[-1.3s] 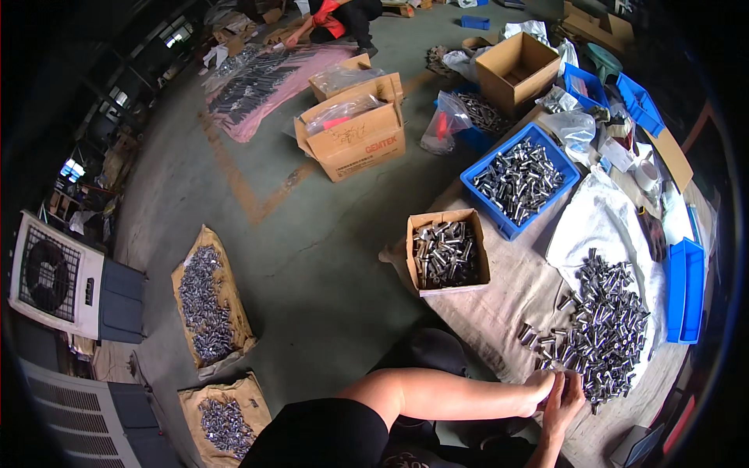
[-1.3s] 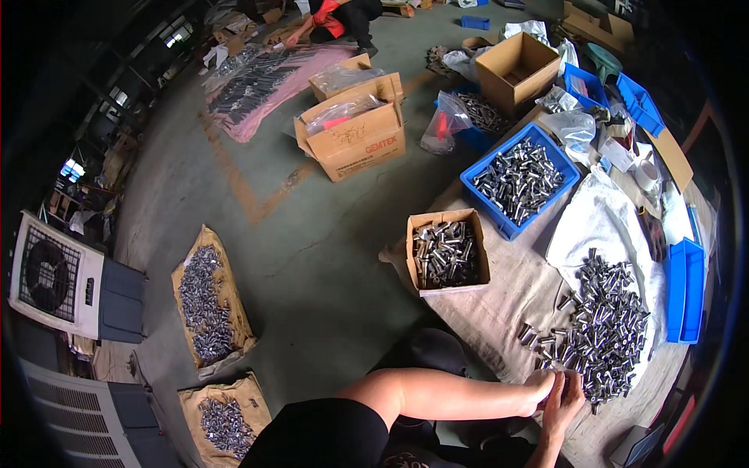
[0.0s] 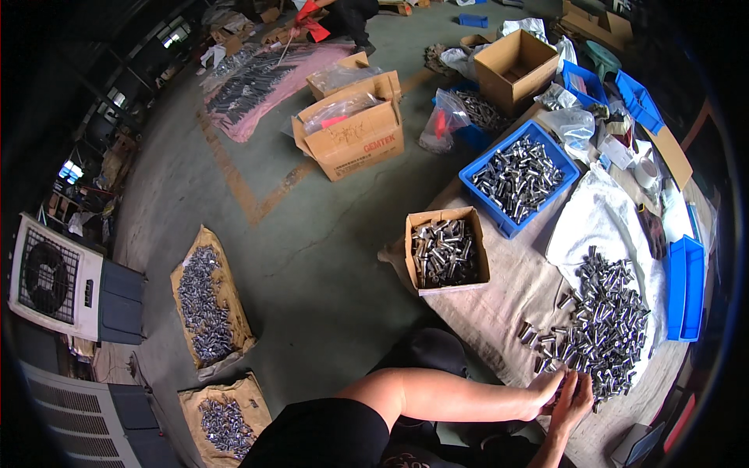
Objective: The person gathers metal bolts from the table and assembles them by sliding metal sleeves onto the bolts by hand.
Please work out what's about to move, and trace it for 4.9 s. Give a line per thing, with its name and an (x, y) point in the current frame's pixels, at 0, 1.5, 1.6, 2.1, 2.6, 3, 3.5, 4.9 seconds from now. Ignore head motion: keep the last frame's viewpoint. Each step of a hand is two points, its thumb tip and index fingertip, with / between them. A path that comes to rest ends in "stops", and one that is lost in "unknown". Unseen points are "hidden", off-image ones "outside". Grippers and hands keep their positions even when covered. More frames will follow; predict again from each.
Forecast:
handful of shiny metal bolts: hidden (556, 394) (558, 391) (557, 387) (559, 378) (559, 378) (560, 374) (564, 374)
left hand: (565, 365)/(564, 385) (569, 366)/(567, 380) (572, 363)/(568, 379) (573, 362)/(569, 378) (573, 353)/(572, 364) (572, 351)/(571, 361) (568, 351)/(565, 364) (568, 345)/(573, 356)
right hand: (577, 373)/(571, 378) (577, 375)/(576, 378) (577, 374)/(577, 376) (570, 373)/(573, 371) (568, 361)/(572, 362) (568, 361)/(572, 361) (580, 360)/(577, 363) (576, 355)/(571, 363)

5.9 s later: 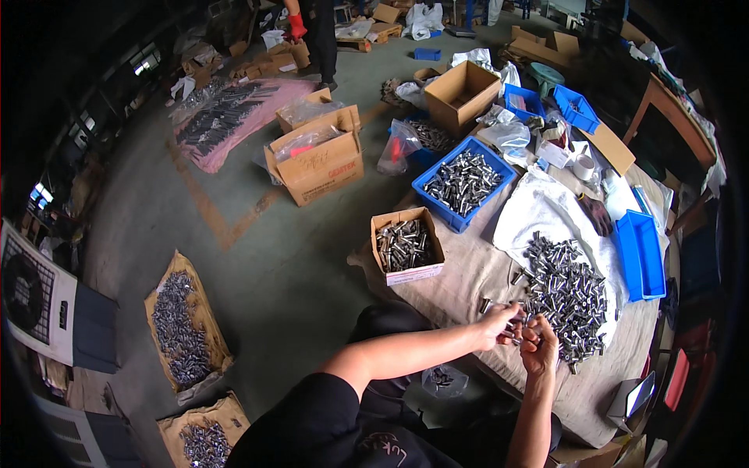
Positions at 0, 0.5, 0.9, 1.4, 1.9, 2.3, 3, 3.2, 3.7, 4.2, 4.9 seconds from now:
handful of shiny metal bolts: (518, 330) (476, 355) (464, 373) (474, 367) (472, 380) (465, 377) (468, 386) (465, 385) (458, 391) (463, 377) (451, 383)
left hand: (516, 301)/(521, 314) (474, 327)/(482, 341) (466, 357)/(468, 351) (468, 372)/(473, 363) (461, 384)/(474, 368) (452, 365)/(466, 344) (462, 369)/(476, 350) (463, 364)/(490, 377) (459, 367)/(475, 379) (453, 355)/(472, 362) (448, 363)/(457, 367)
right hand: (543, 316)/(539, 317) (481, 348)/(481, 341) (513, 354)/(510, 357) (469, 377)/(475, 371) (472, 381)/(479, 374) (464, 385)/(469, 378) (460, 390)/(469, 380) (460, 394)/(469, 383) (453, 395)/(465, 383) (455, 395)/(482, 365) (449, 395)/(468, 372)

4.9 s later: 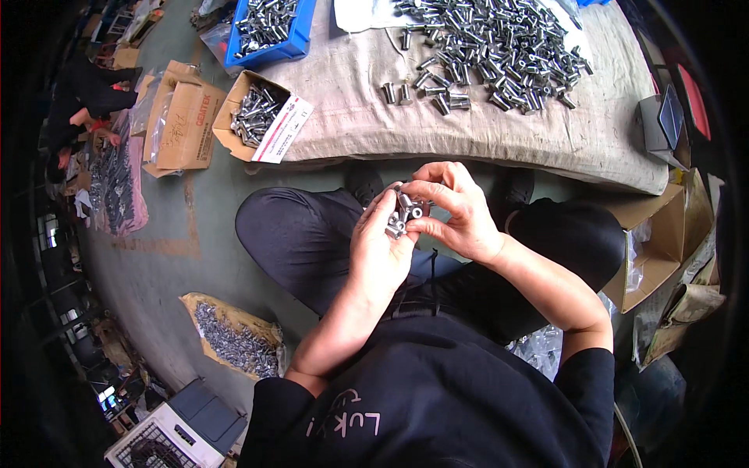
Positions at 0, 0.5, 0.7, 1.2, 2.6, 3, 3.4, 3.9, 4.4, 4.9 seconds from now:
handful of shiny metal bolts: (405, 213) (400, 219) (403, 218) (398, 229) (390, 220) (385, 211) (386, 214) (390, 215) (391, 227) (398, 225)
left hand: (382, 192)/(400, 188) (386, 196)/(401, 197) (388, 198)/(402, 196) (382, 202)/(400, 205) (395, 223)/(397, 188) (391, 214)/(385, 188) (401, 219)/(393, 196) (393, 216)/(395, 190) (365, 192)/(405, 195) (378, 198)/(408, 197)
right hand: (413, 230)/(410, 186) (408, 228)/(406, 198) (410, 223)/(407, 200) (425, 194)/(416, 187) (416, 212)/(417, 214) (425, 201)/(414, 193) (421, 209)/(411, 194) (420, 215)/(412, 199) (416, 217)/(414, 205) (426, 202)/(414, 197)

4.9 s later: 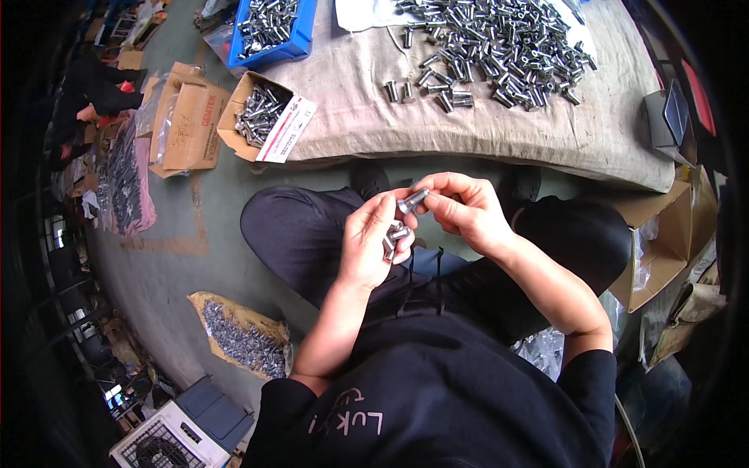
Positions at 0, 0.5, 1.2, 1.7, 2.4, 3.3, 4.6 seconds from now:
handful of shiny metal bolts: (400, 223) (395, 206) (409, 220) (410, 217) (407, 207) (427, 207) (412, 201)
left hand: (379, 196)/(410, 196) (396, 210)/(396, 185) (372, 194)/(405, 184) (391, 198)/(413, 188) (385, 199)/(400, 197) (387, 196)/(400, 176) (397, 210)/(396, 190)
right hand: (427, 200)/(416, 195) (429, 201)/(415, 187) (448, 177)/(442, 185) (413, 209)/(416, 197) (425, 203)/(420, 186) (442, 181)/(435, 181) (423, 206)/(418, 189)

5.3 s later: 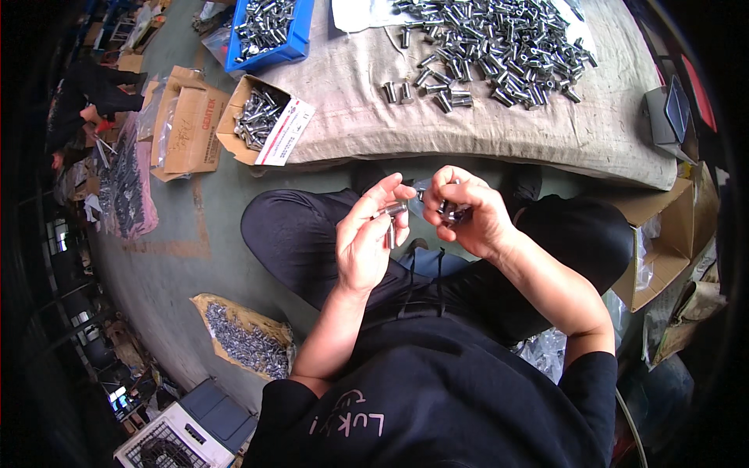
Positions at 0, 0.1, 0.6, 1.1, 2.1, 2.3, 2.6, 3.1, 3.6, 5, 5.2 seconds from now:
handful of shiny metal bolts: (442, 213) (441, 218) (434, 205) (422, 198) (453, 197) (431, 189) (443, 191) (443, 190) (447, 203) (458, 181) (455, 179)
small clear plastic bag of metal parts: hidden hidden hidden hidden hidden (424, 206) (424, 206) (424, 206) hidden (445, 185) (443, 183)
left hand: (388, 209)/(397, 176) (386, 207)/(396, 175) (392, 208)/(398, 191) (397, 210)/(390, 184) (421, 190)/(422, 166) (389, 183)/(397, 171) (398, 190)/(404, 176) (406, 200)/(405, 177) (419, 212)/(400, 173) (442, 182)/(435, 173) (442, 182)/(434, 169)
right hand: (439, 183)/(439, 190) (426, 199)/(423, 203) (425, 209)/(423, 196) (419, 205)/(418, 191) (444, 195)/(439, 189) (428, 194)/(425, 183) (434, 197)/(433, 181) (432, 196)/(429, 180) (448, 181)/(439, 178) (459, 206)/(443, 187) (461, 203)/(445, 186)

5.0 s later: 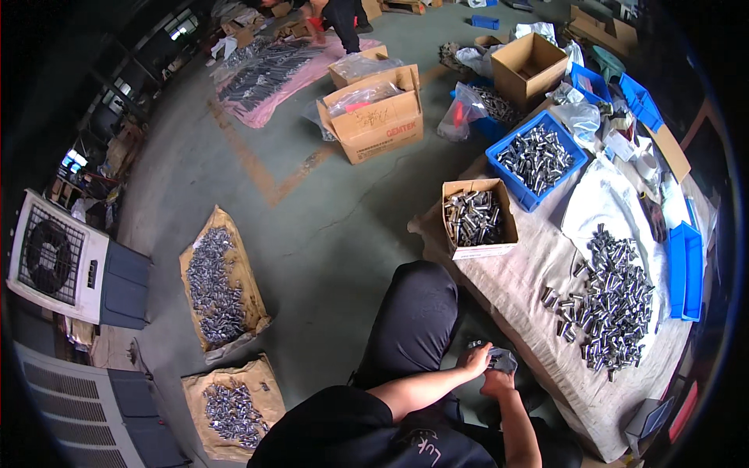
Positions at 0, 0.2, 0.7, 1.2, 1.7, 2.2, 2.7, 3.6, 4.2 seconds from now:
left hand: (486, 352)/(488, 343) (486, 353)/(490, 341) (491, 358)/(491, 338) (497, 355)/(497, 338) (505, 384)/(517, 371) (496, 411)/(506, 402) (490, 418)/(498, 411) (493, 415)/(501, 405) (484, 409)/(491, 404)
right hand: (484, 377)/(486, 358) (485, 377)/(486, 358) (505, 378)/(509, 371) (523, 390)/(530, 384) (550, 387)/(556, 382) (538, 383)/(544, 378) (533, 382)/(539, 377) (531, 383)/(537, 372) (525, 391)/(532, 379)

